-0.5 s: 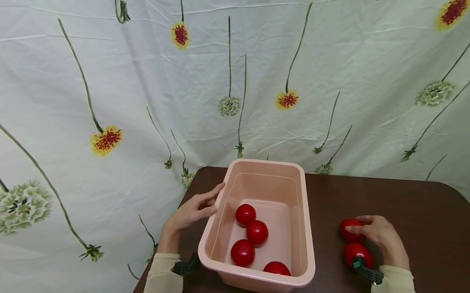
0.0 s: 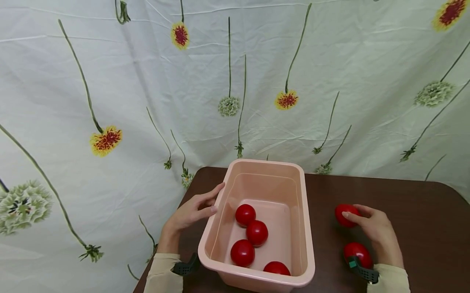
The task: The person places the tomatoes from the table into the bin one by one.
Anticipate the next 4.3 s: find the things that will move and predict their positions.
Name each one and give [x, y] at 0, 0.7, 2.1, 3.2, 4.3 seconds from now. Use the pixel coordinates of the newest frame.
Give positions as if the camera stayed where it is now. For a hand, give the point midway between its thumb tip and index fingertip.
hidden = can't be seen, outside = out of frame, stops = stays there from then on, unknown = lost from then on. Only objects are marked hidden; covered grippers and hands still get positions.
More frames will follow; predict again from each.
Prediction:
red tomato: [347, 215] [337, 199] [325, 191] [298, 199] [289, 209]
right hand: [339, 207] [331, 192] [320, 185] [293, 192] [281, 200]

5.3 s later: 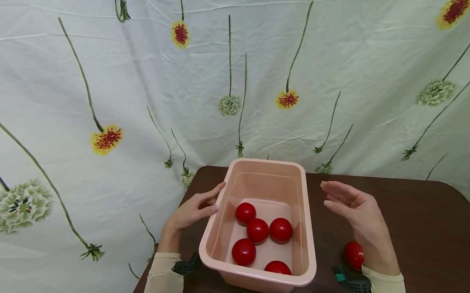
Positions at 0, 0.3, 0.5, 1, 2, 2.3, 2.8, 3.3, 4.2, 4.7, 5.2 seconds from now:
red tomato: [356, 256] [356, 256] [356, 256] [356, 256] [356, 256] [357, 257] [349, 231] [336, 205] [315, 199] [305, 203] [292, 208]
right hand: [315, 191] [326, 193] [330, 198] [331, 213] [341, 243] [342, 248] [337, 224] [325, 196] [307, 191] [297, 195] [285, 200]

